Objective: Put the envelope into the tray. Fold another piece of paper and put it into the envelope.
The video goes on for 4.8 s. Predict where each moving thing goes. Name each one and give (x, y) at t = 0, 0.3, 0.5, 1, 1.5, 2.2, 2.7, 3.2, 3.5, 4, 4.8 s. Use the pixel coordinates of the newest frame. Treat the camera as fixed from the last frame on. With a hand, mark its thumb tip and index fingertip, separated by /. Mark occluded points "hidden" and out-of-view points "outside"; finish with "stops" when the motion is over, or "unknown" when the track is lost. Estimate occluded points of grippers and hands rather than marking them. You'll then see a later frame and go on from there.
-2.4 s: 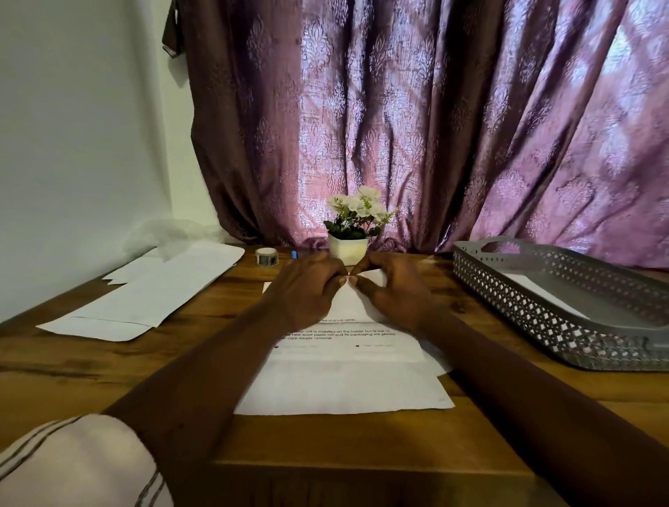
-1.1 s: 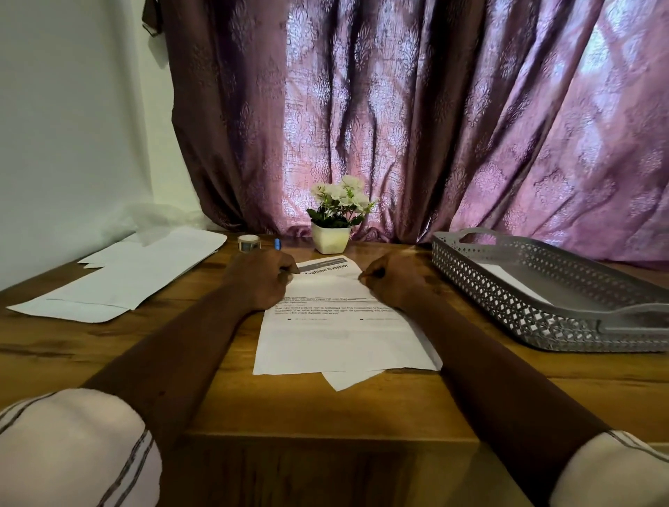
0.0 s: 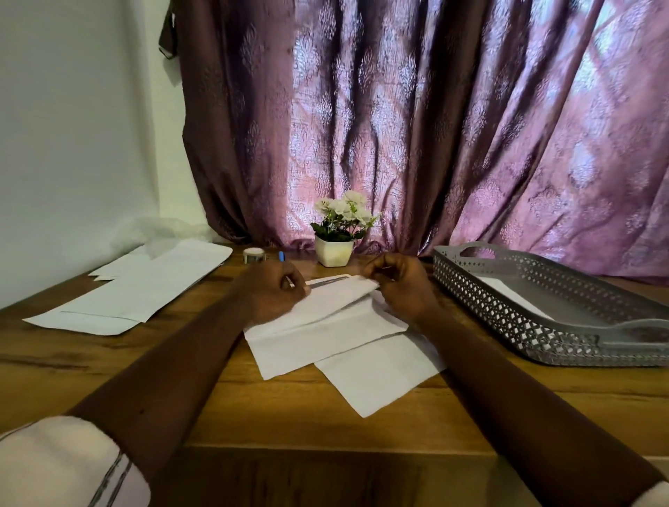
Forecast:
white printed paper sheet: (326, 324) (306, 335) (307, 337) (322, 298) (350, 290) (310, 307) (299, 309) (320, 307) (320, 307) (320, 307) (288, 295)
white envelope: (152, 282) (152, 282) (152, 282) (152, 282) (152, 282) (152, 282) (198, 261) (283, 221) (351, 255) (331, 222) (317, 277)
left hand: (310, 285)/(300, 293) (309, 295)/(305, 291) (310, 289)/(303, 290) (319, 277)/(306, 262) (354, 297)/(339, 274) (296, 278)/(270, 291) (205, 287)/(182, 267) (261, 230)/(255, 223) (295, 263)/(303, 259) (292, 254)/(293, 239) (294, 294)/(290, 289)
right hand: (382, 287)/(368, 277) (308, 305)/(301, 284) (309, 309)/(321, 286) (367, 253)/(363, 252) (362, 283)/(362, 265) (340, 287)/(342, 280) (328, 299)/(329, 304) (371, 237)/(353, 270) (407, 235)/(370, 254) (392, 239)/(391, 230) (327, 310)/(331, 296)

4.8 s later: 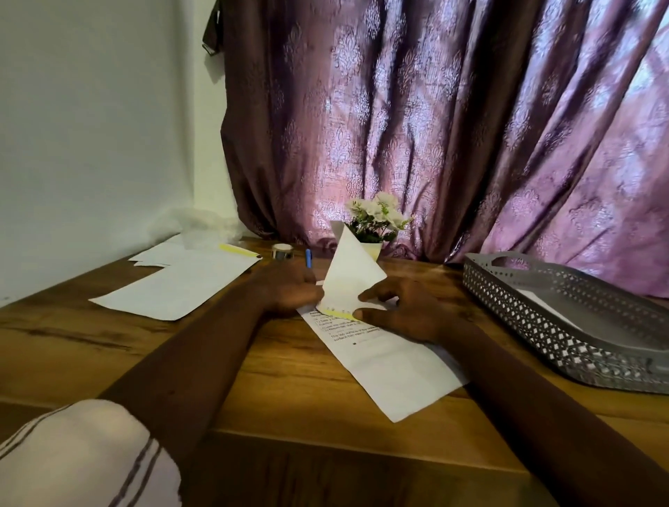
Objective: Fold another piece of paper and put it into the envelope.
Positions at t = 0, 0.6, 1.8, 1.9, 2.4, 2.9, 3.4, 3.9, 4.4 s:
white printed paper sheet: (319, 293) (289, 285) (229, 276) (229, 312) (257, 321) (261, 340) (269, 337) (294, 336) (304, 324)
white envelope: (350, 277) (351, 282) (328, 293) (330, 290) (356, 289) (361, 296) (353, 298) (352, 299) (360, 302)
left hand: (322, 293)/(318, 287) (269, 259)/(253, 237) (250, 245)/(243, 262) (272, 284)/(240, 305) (275, 293)/(250, 295) (253, 336)/(250, 303) (285, 309)/(265, 285) (285, 318)/(295, 291) (274, 323)/(303, 304)
right hand: (355, 310)/(359, 297) (349, 305)/(353, 302) (322, 319)/(322, 305) (323, 314)/(322, 307) (316, 304)/(320, 305) (313, 318)/(312, 298) (317, 314)/(315, 302) stops

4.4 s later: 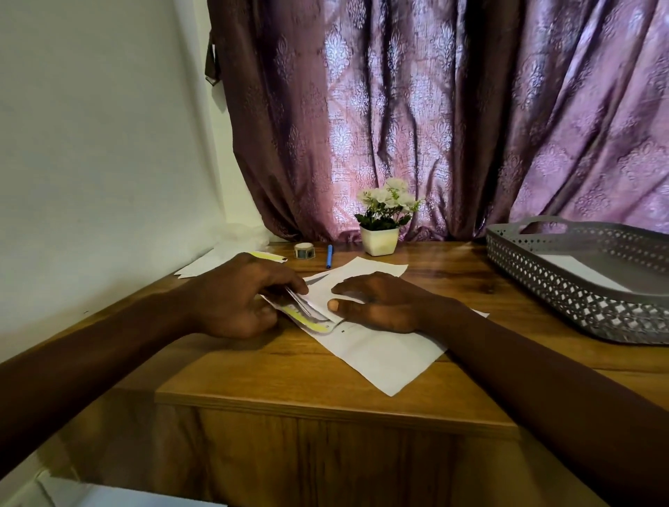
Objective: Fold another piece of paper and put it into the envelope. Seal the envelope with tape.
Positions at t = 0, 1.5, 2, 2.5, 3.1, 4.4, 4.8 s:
white envelope: (350, 280) (358, 291) (347, 286) (354, 286) (360, 283) (351, 287) (335, 280)
left hand: (284, 310)/(310, 291) (327, 299)/(328, 287) (305, 291)/(282, 290) (296, 276)/(301, 269) (330, 300)/(320, 276) (358, 263)/(352, 276) (311, 255)/(304, 243)
right hand: (328, 300)/(331, 290) (329, 285)/(328, 293) (336, 295)/(340, 282) (335, 306)/(342, 282) (329, 305)/(340, 283) (342, 298)/(338, 287) (347, 281)/(343, 283)

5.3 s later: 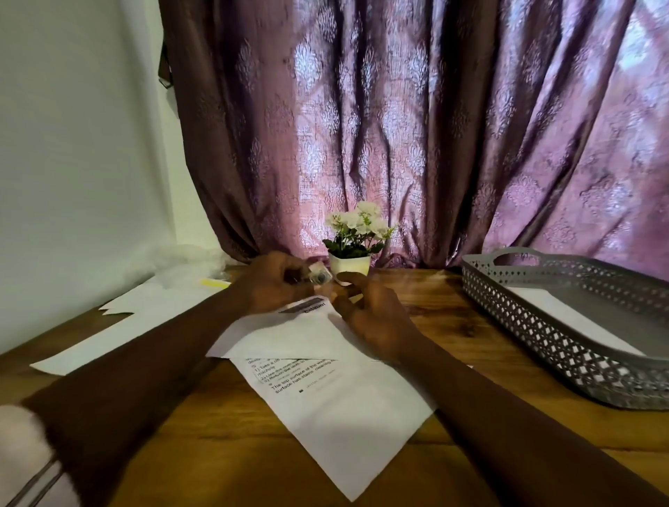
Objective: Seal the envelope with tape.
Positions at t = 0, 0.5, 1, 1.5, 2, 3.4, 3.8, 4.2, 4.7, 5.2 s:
white envelope: (298, 337) (298, 337) (298, 337) (298, 337) (299, 329) (323, 354) (315, 358) (314, 357) (325, 355) (325, 356)
small tape roll: (319, 274) (335, 289) (335, 289) (277, 270) hidden (270, 281) stops
small stamp-like piece of tape: hidden hidden (348, 296) (350, 296) (356, 299) (395, 320) stops
left hand: (320, 287)/(306, 292) (336, 304)/(335, 300) (328, 305)/(329, 296) (282, 274)/(268, 277) (310, 290)/(298, 294) (345, 327)/(336, 326) (343, 326)/(336, 326) (342, 325)/(336, 325) (347, 328)/(341, 323) (347, 328)/(339, 324)
right hand: (329, 296)/(330, 281) (347, 299)/(351, 289) (350, 292)/(354, 295) (357, 297)/(360, 298) (363, 302)/(360, 299) (401, 317)/(397, 321) (399, 318)/(394, 320) stops

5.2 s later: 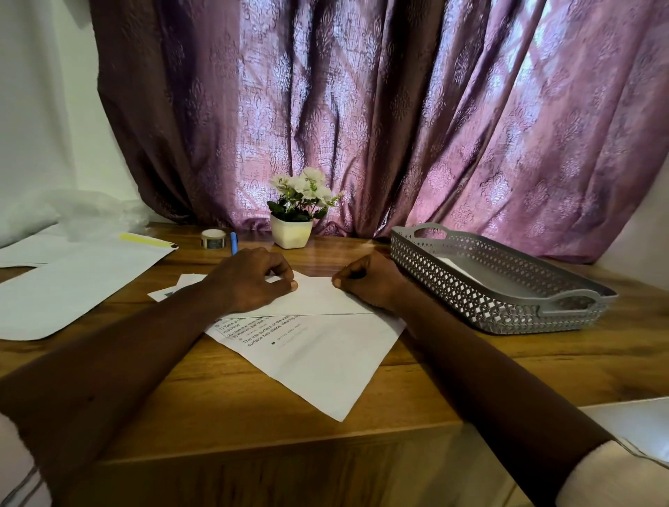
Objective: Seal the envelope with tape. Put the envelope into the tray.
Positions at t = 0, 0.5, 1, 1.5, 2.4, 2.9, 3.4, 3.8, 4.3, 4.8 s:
white printed sheet with gray header: (307, 341) (307, 341) (307, 341) (307, 341) (307, 341) (307, 341) (307, 341) (307, 341) (307, 341) (301, 323)
white envelope: (303, 298) (303, 298) (304, 297) (302, 297) (303, 297) (300, 296) (318, 234) (457, 189) (461, 267) (462, 272)
left hand: (297, 284)/(289, 281) (296, 284)/(287, 281) (297, 285)/(288, 280) (298, 283)/(288, 280) (301, 283)/(286, 282) (296, 284)/(298, 257) (352, 286)/(345, 269) (362, 335)/(361, 306) (361, 333)/(359, 306) (309, 272)/(291, 261)
right hand: (339, 281)/(338, 281) (345, 286)/(338, 279) (342, 282)/(343, 283) (353, 290)/(340, 291) (350, 281)/(349, 266) (320, 284)/(325, 265) (368, 234)/(375, 235) (519, 188)/(529, 189) (491, 277)/(505, 272) (329, 269)/(322, 255)

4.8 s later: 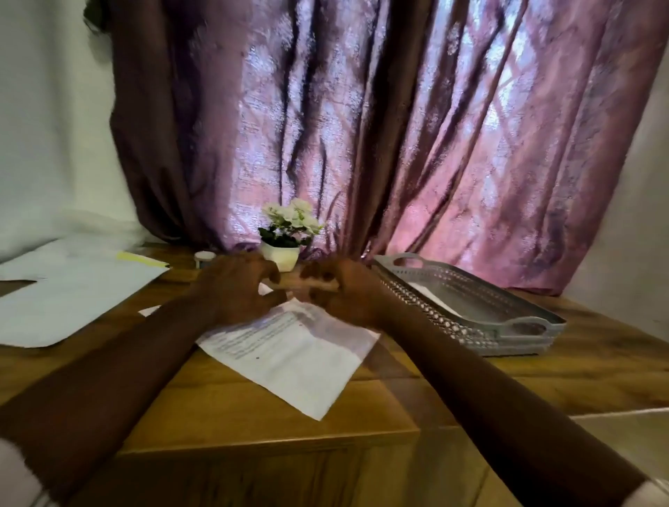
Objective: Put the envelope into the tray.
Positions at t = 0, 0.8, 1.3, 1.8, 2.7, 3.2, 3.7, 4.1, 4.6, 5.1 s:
white printed sheet with gray header: (282, 340) (262, 353) (260, 326) (258, 343) (248, 337) (254, 309) (247, 317) (247, 318) (246, 301) (249, 305)
left hand: (292, 293)/(276, 283) (222, 301)/(224, 286) (262, 288)/(264, 278) (282, 310)/(272, 290) (238, 303)/(237, 272) (212, 285)/(212, 280) (222, 300)/(202, 303) (233, 308)/(222, 291) (226, 282)/(222, 270) (244, 306)/(236, 300)
right hand: (310, 292)/(305, 279) (245, 306)/(260, 287) (282, 278)/(285, 278) (284, 298)/(287, 306) (264, 286)/(281, 280) (306, 275)/(295, 267) (271, 287)/(270, 291) (263, 307)/(265, 290) (275, 289)/(279, 278) (263, 304)/(256, 298)

